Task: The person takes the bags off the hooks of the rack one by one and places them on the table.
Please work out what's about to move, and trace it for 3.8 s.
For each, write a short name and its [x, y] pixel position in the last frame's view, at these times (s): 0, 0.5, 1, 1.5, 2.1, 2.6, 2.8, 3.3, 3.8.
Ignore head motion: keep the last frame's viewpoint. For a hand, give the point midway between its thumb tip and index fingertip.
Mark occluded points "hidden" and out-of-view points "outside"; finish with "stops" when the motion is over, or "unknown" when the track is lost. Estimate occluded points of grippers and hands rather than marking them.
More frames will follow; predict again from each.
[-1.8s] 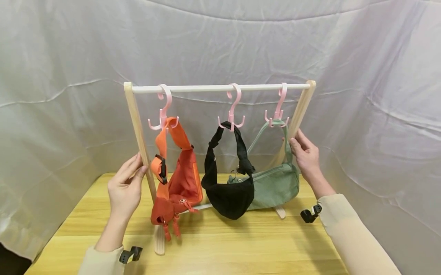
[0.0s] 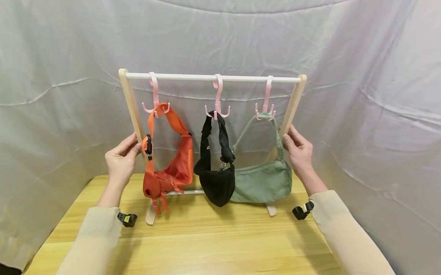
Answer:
left hand: [140, 139] [140, 138] [140, 138] [140, 139] [137, 139] [132, 139] [131, 139] [128, 129] [129, 111]
right hand: [288, 128] [287, 128] [287, 129] [289, 131] [291, 133] [294, 132] [292, 131] [278, 126] [252, 124]

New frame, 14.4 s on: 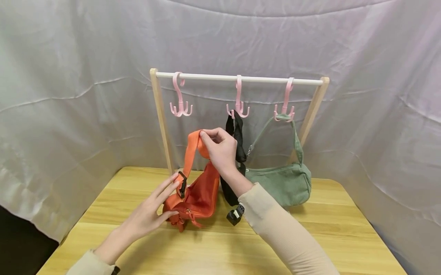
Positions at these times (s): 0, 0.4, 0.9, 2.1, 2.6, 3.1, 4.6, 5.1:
orange waist bag: [196, 200] [187, 199] [180, 201] [167, 199] [164, 202] [161, 201] [154, 213] [142, 216]
left hand: [178, 196] [169, 194] [161, 190] [132, 170] [122, 167] [112, 164] [109, 184] [102, 189]
right hand: [203, 132] [202, 139] [203, 148] [196, 179] [202, 186] [210, 188] [200, 196] [188, 202]

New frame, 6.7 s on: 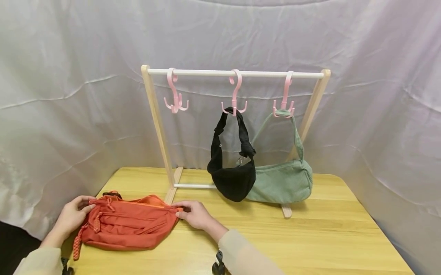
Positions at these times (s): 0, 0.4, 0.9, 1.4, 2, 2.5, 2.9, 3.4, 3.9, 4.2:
left hand: [96, 202] [96, 200] [97, 195] [101, 187] [126, 179] [149, 172] [167, 165] [183, 155] [198, 137] [204, 130]
right hand: [174, 210] [174, 208] [179, 201] [184, 193] [198, 187] [221, 180] [239, 172] [256, 160] [266, 142] [267, 128]

